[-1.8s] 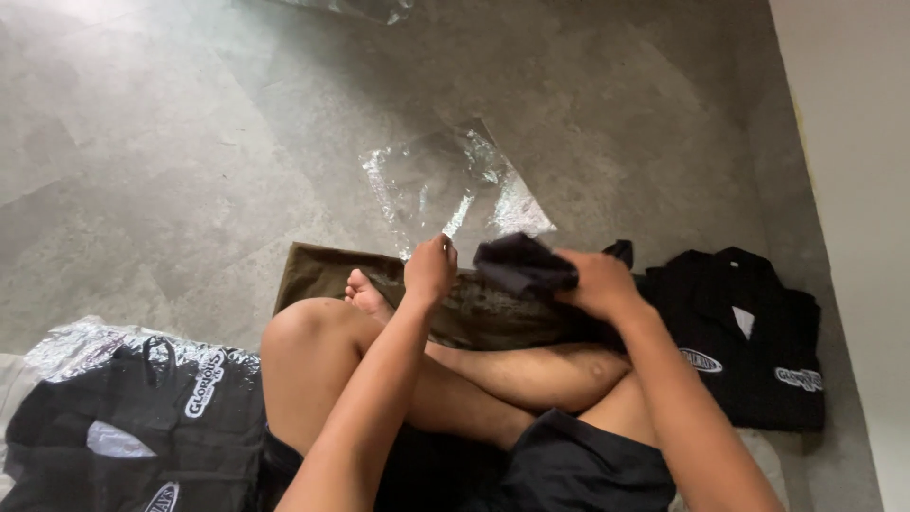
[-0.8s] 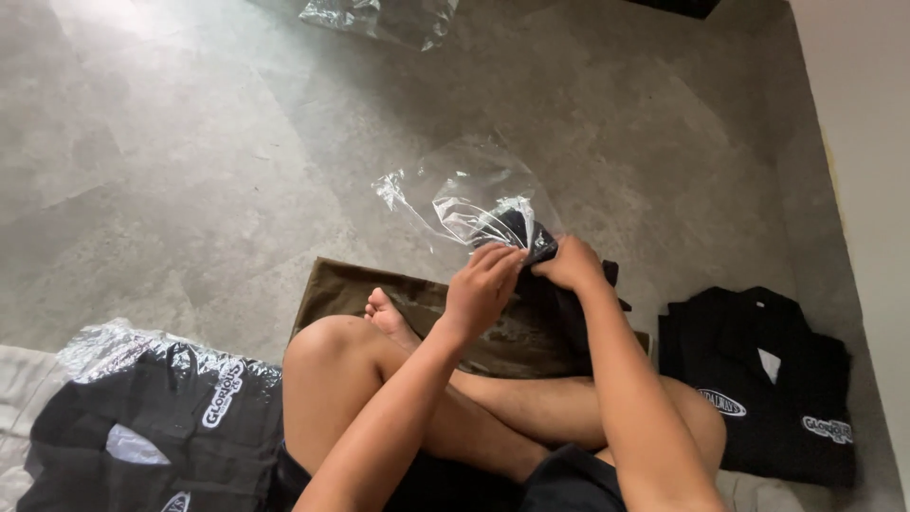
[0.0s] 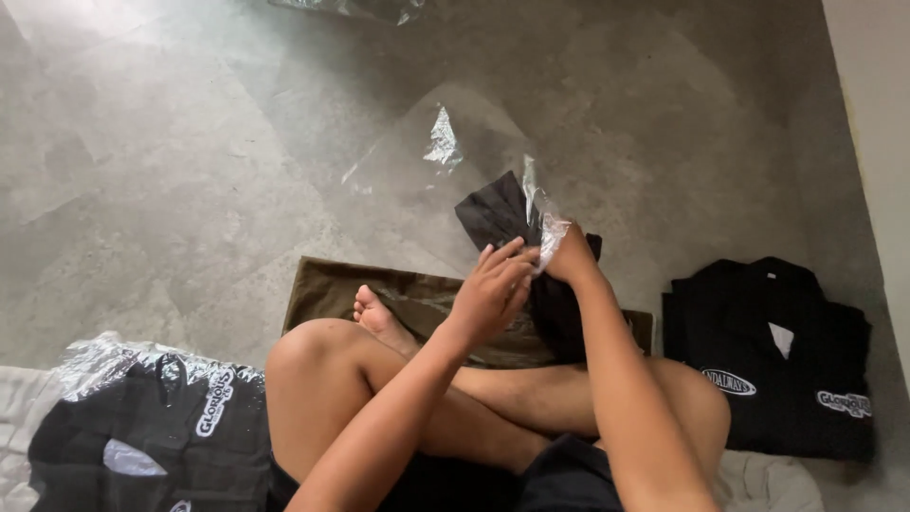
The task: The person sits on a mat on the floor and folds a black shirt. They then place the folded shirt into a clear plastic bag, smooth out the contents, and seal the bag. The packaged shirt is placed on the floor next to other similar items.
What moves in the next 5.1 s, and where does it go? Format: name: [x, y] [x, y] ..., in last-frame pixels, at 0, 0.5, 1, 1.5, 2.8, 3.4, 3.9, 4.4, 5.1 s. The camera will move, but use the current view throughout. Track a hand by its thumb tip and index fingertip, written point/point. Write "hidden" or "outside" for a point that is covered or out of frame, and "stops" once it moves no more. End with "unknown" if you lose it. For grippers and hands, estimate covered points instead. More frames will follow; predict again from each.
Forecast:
clear plastic bag: [458, 171] [472, 198] [481, 200] [480, 195] [516, 191] [488, 184] [512, 179] [530, 207] [538, 215]
left hand: [530, 278]/[531, 275] [525, 288]/[517, 286] [469, 256]/[457, 242] [469, 257]/[457, 267] [473, 262]/[465, 230] [461, 254]/[461, 262] [590, 264]/[564, 201] [578, 306]/[579, 306] [488, 254]/[473, 273]
right hand: [528, 246]/[533, 239] [546, 253]/[565, 220] [552, 298]/[558, 274] [564, 271]/[586, 279] [554, 279]/[552, 272] [532, 291]/[552, 270] [532, 292]/[543, 280] [530, 299]/[533, 281] [560, 284]/[569, 276]

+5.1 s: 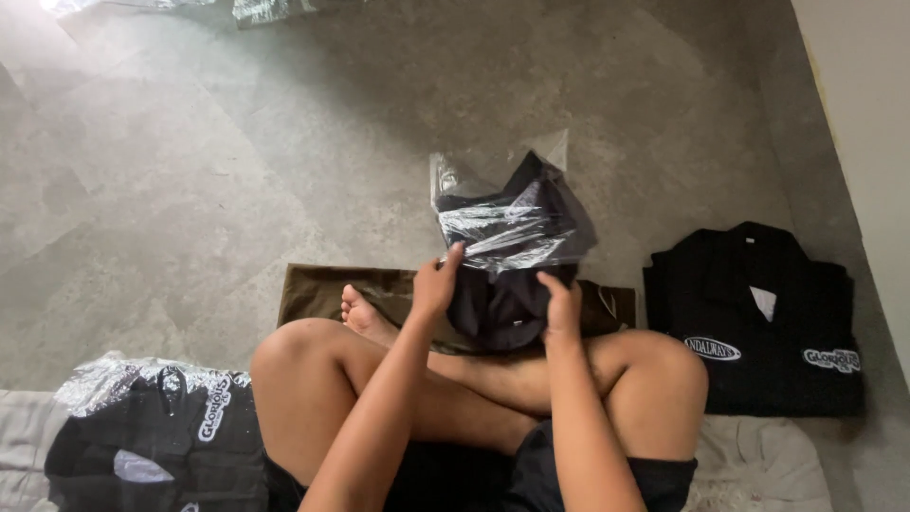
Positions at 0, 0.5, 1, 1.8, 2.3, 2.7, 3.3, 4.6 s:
folded black shirt with white logos: [512, 256] [524, 257] [511, 255] [509, 246] [501, 243] [497, 239] [487, 234] [465, 233]
clear plastic bag: [509, 203] [511, 215] [498, 217] [476, 216] [467, 219] [464, 222] [459, 222] [447, 217]
left hand: [463, 245]/[454, 266] [494, 276]/[471, 278] [460, 256]/[464, 247] [481, 282]/[480, 277] [492, 292]/[490, 289] [499, 306]/[501, 304] [505, 315]/[501, 314] [508, 320]/[474, 293]
right hand: [537, 268]/[547, 260] [542, 259]/[535, 262] [503, 290]/[521, 271] [607, 273]/[573, 253] [574, 264]/[550, 281] [540, 286]/[545, 283] [510, 286]/[503, 290] [519, 265]/[514, 257]

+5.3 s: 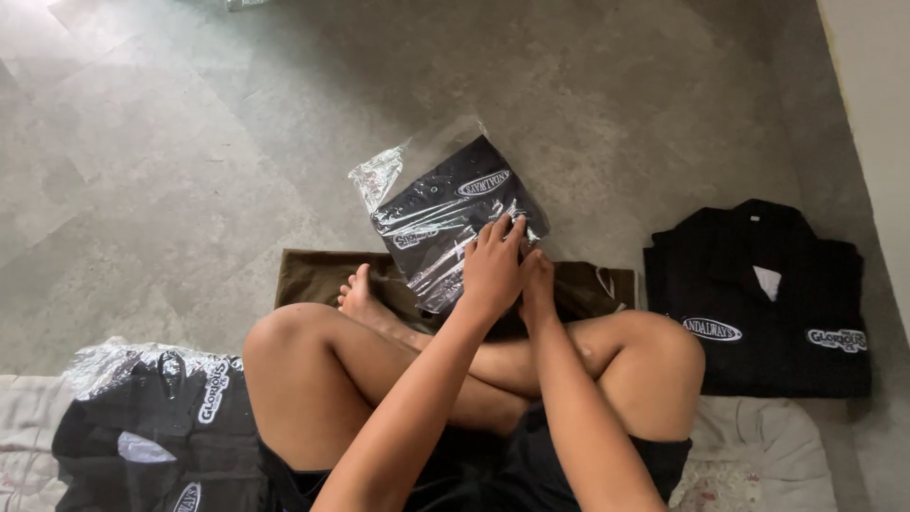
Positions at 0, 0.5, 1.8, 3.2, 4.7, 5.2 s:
folded black shirt with white logos: [462, 225] [488, 218] [506, 226] [520, 226] [510, 230] [498, 232]
clear plastic bag: [449, 210] [484, 211] [501, 219] [514, 226] [506, 233] [495, 233]
left hand: [537, 256]/[522, 220] [561, 278]/[561, 259] [476, 245]/[468, 257] [506, 277]/[490, 287] [469, 248]/[477, 264] [468, 258]/[465, 271]
right hand: [520, 235]/[513, 236] [539, 227]/[516, 229] [526, 252]/[528, 242] [585, 247]/[553, 225] [527, 260]/[524, 260] [525, 243]/[517, 249]

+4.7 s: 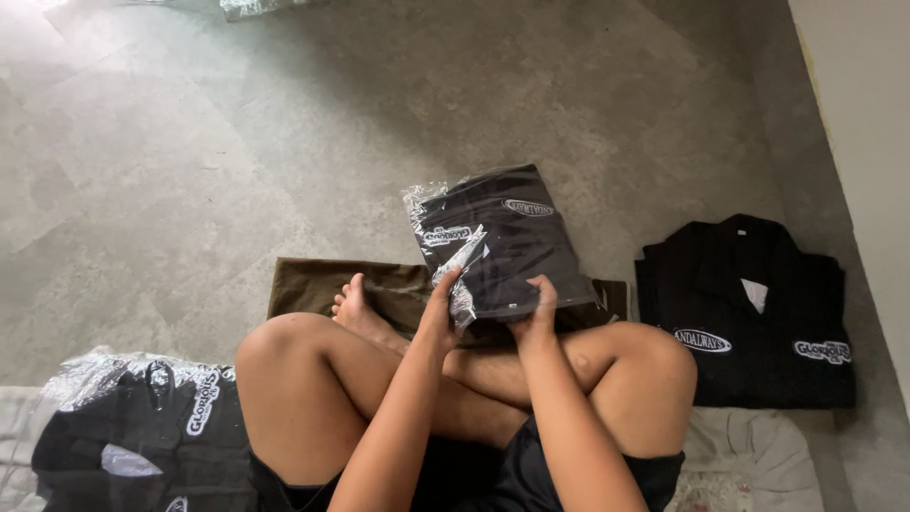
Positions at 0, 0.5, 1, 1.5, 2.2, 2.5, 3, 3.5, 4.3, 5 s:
folded black shirt with white logos: [505, 242] [493, 243] [495, 241] [493, 257] [487, 253] [477, 239] [476, 249] [492, 258] [483, 240] [486, 233]
clear plastic bag: [500, 245] [490, 244] [495, 244] [493, 257] [487, 253] [477, 239] [476, 249] [492, 258] [483, 243] [486, 237]
left hand: [465, 259]/[471, 275] [463, 269]/[460, 281] [467, 261]/[465, 287] [431, 250]/[429, 268] [458, 274]/[399, 260] [542, 322]/[541, 258] [559, 324]/[562, 301] [435, 243]/[421, 272] [455, 241]/[409, 238] [451, 238]/[431, 244]
right hand: [522, 271]/[518, 271] [520, 254]/[511, 261] [512, 275]/[513, 270] [515, 285]/[510, 282] [508, 283]/[506, 280] [504, 270]/[503, 271] [496, 274]/[505, 262] [522, 259]/[538, 262] [496, 261]/[501, 267] [502, 260]/[502, 266]

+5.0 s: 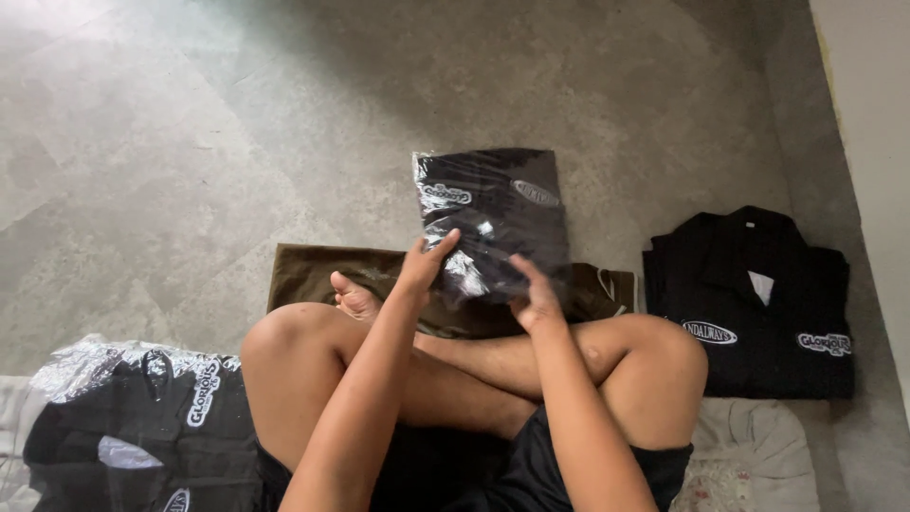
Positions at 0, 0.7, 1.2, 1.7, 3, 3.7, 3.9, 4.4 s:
folded black shirt with white logos: [493, 223] [507, 211] [505, 208] [509, 203] [506, 197] [504, 201] [499, 207] [500, 210]
clear plastic bag: [493, 228] [506, 218] [505, 217] [509, 211] [506, 204] [506, 209] [501, 214] [500, 217]
left hand: [458, 228]/[435, 234] [504, 276]/[457, 236] [500, 271]/[446, 234] [505, 278]/[464, 230] [500, 294]/[503, 270] [496, 292]/[502, 278] [501, 295]/[505, 293] [503, 309]/[499, 311]
right hand: [509, 251]/[508, 258] [514, 260]/[512, 255] [498, 270]/[503, 261] [504, 265]/[513, 263] [490, 269]/[490, 262] [552, 239]/[523, 242] [553, 240]/[519, 246] [526, 241]/[516, 240]

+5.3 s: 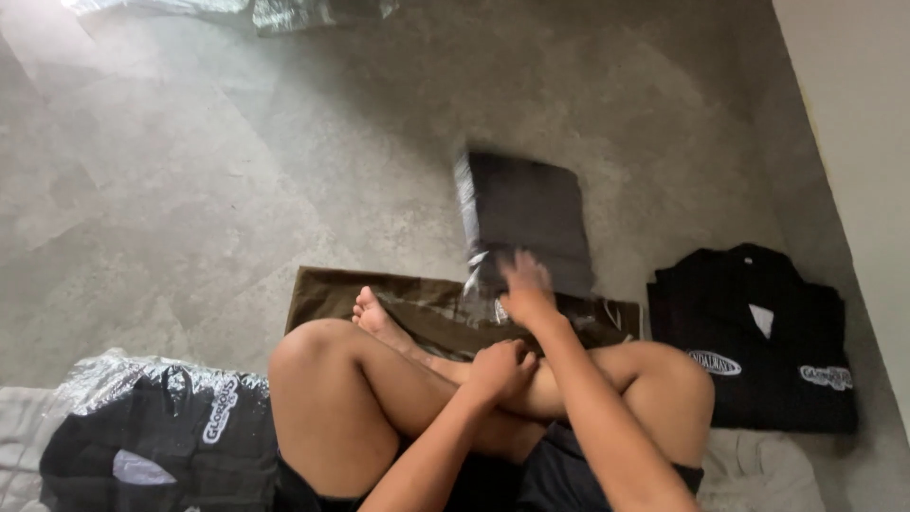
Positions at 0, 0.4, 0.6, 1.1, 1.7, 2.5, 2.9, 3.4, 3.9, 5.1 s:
left hand: [535, 356]/[525, 359] [483, 313]/[472, 314] [455, 259]/[433, 284] [452, 248]/[452, 254] [491, 286]/[503, 262] [504, 309]/[503, 299] [453, 257]/[432, 264] [482, 260]/[491, 248] [512, 317]/[523, 301] [513, 298]/[518, 293]
right hand: [502, 296]/[503, 265] [591, 272]/[588, 267] [581, 287]/[588, 298] [593, 257]/[594, 262] [570, 289]/[586, 291] [531, 310]/[532, 292] [530, 310]/[534, 295] [528, 319]/[529, 304] [528, 323]/[534, 315] [531, 297]/[536, 292]

